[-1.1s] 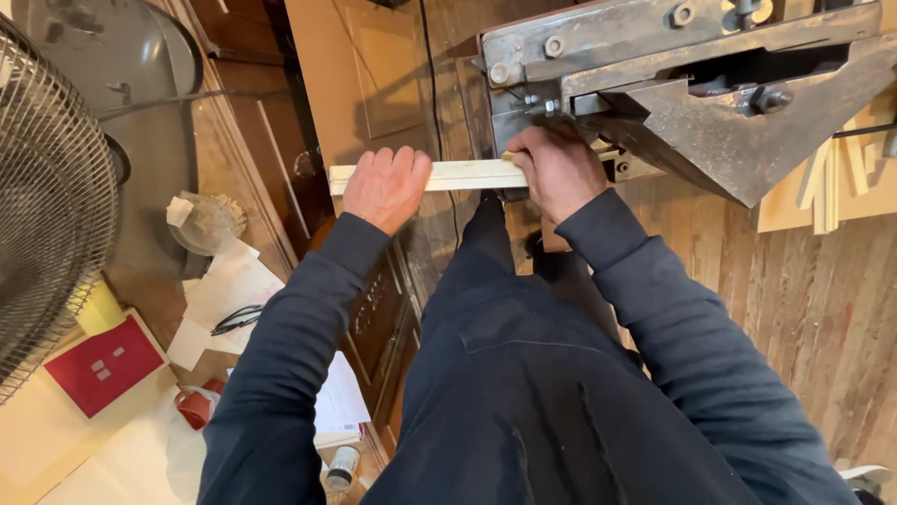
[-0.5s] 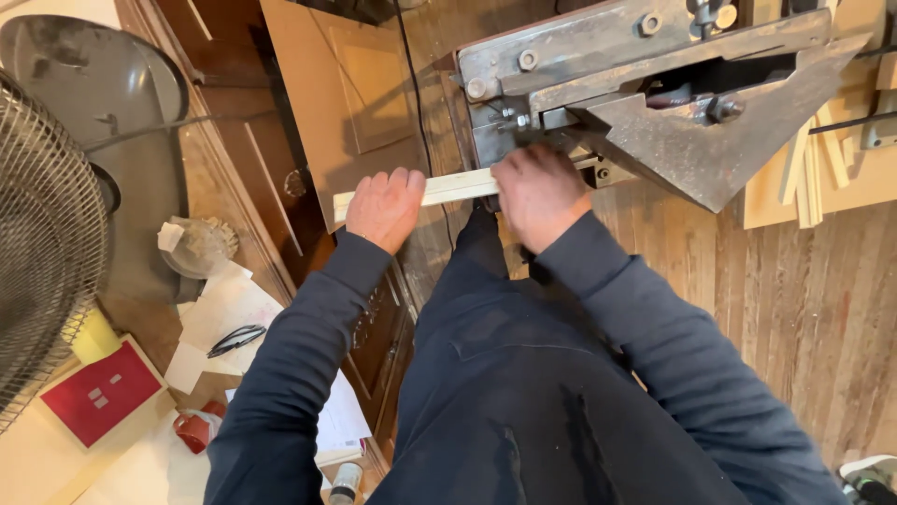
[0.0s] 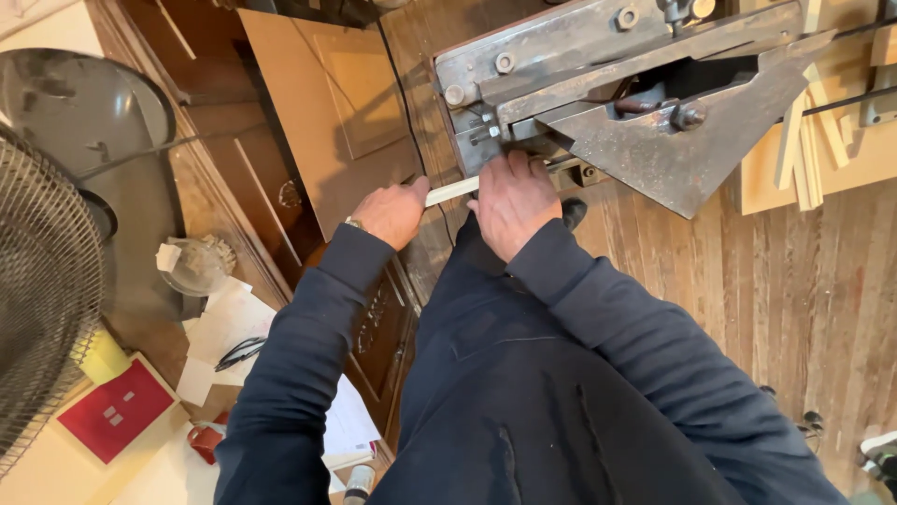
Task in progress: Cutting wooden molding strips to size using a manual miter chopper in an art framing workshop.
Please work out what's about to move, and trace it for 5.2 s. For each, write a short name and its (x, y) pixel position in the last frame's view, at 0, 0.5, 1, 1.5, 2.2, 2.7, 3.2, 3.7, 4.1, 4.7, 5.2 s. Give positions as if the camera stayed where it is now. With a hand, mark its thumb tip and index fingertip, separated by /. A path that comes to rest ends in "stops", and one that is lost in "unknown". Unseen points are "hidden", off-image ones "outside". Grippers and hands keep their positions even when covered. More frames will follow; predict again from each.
pale wooden molding strip: (465, 187) (470, 180) (465, 180) (464, 173) (434, 202) (437, 200) (439, 200) (442, 194) (437, 198) (487, 193) (486, 196)
left hand: (414, 207)/(413, 198) (420, 199)/(426, 189) (409, 203)/(420, 191) (410, 204)/(407, 175) (357, 241)/(339, 220) (356, 223)/(346, 213) (356, 221)/(348, 213) (358, 216)/(351, 208) (354, 227)/(346, 219) (450, 206)/(458, 180) (452, 214)/(470, 193)
right hand: (473, 208)/(490, 184) (469, 209)/(493, 159) (474, 213)/(495, 158) (481, 220)/(487, 157) (479, 241)/(476, 186) (486, 249)/(481, 197) (484, 250)/(481, 194) (483, 251)/(484, 187) (485, 248)/(485, 183) (502, 245)/(502, 178) (503, 240)/(502, 178)

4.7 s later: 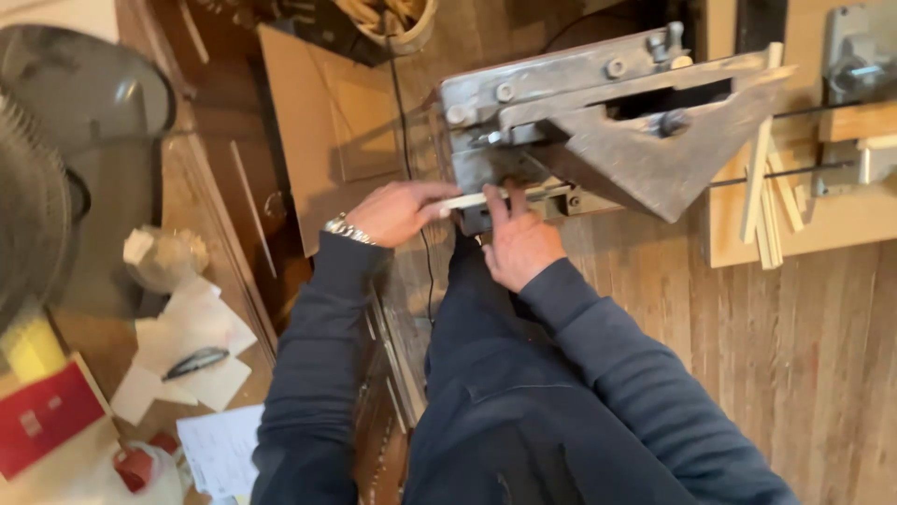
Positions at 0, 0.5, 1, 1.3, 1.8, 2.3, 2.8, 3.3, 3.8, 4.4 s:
pale wooden molding strip: (479, 198) (478, 202) (479, 199) (479, 199) (479, 197) (478, 197) (477, 186) (482, 191) (497, 187) (495, 205)
left hand: (442, 205)/(452, 182) (443, 216)/(462, 199) (444, 218)/(465, 200) (445, 215)/(467, 197) (445, 216)/(466, 199) (445, 214)/(466, 197) (442, 207)/(463, 192) (446, 199)/(465, 187) (452, 195)/(472, 182) (454, 216)/(477, 203)
right hand: (489, 251)/(494, 186) (490, 246)/(495, 185) (489, 241)/(499, 182) (485, 241)/(496, 180) (485, 240)/(490, 184) (487, 238)/(489, 184) (497, 214)/(491, 179) (506, 266)/(511, 233) (521, 331)/(527, 323) (490, 247)/(511, 189)

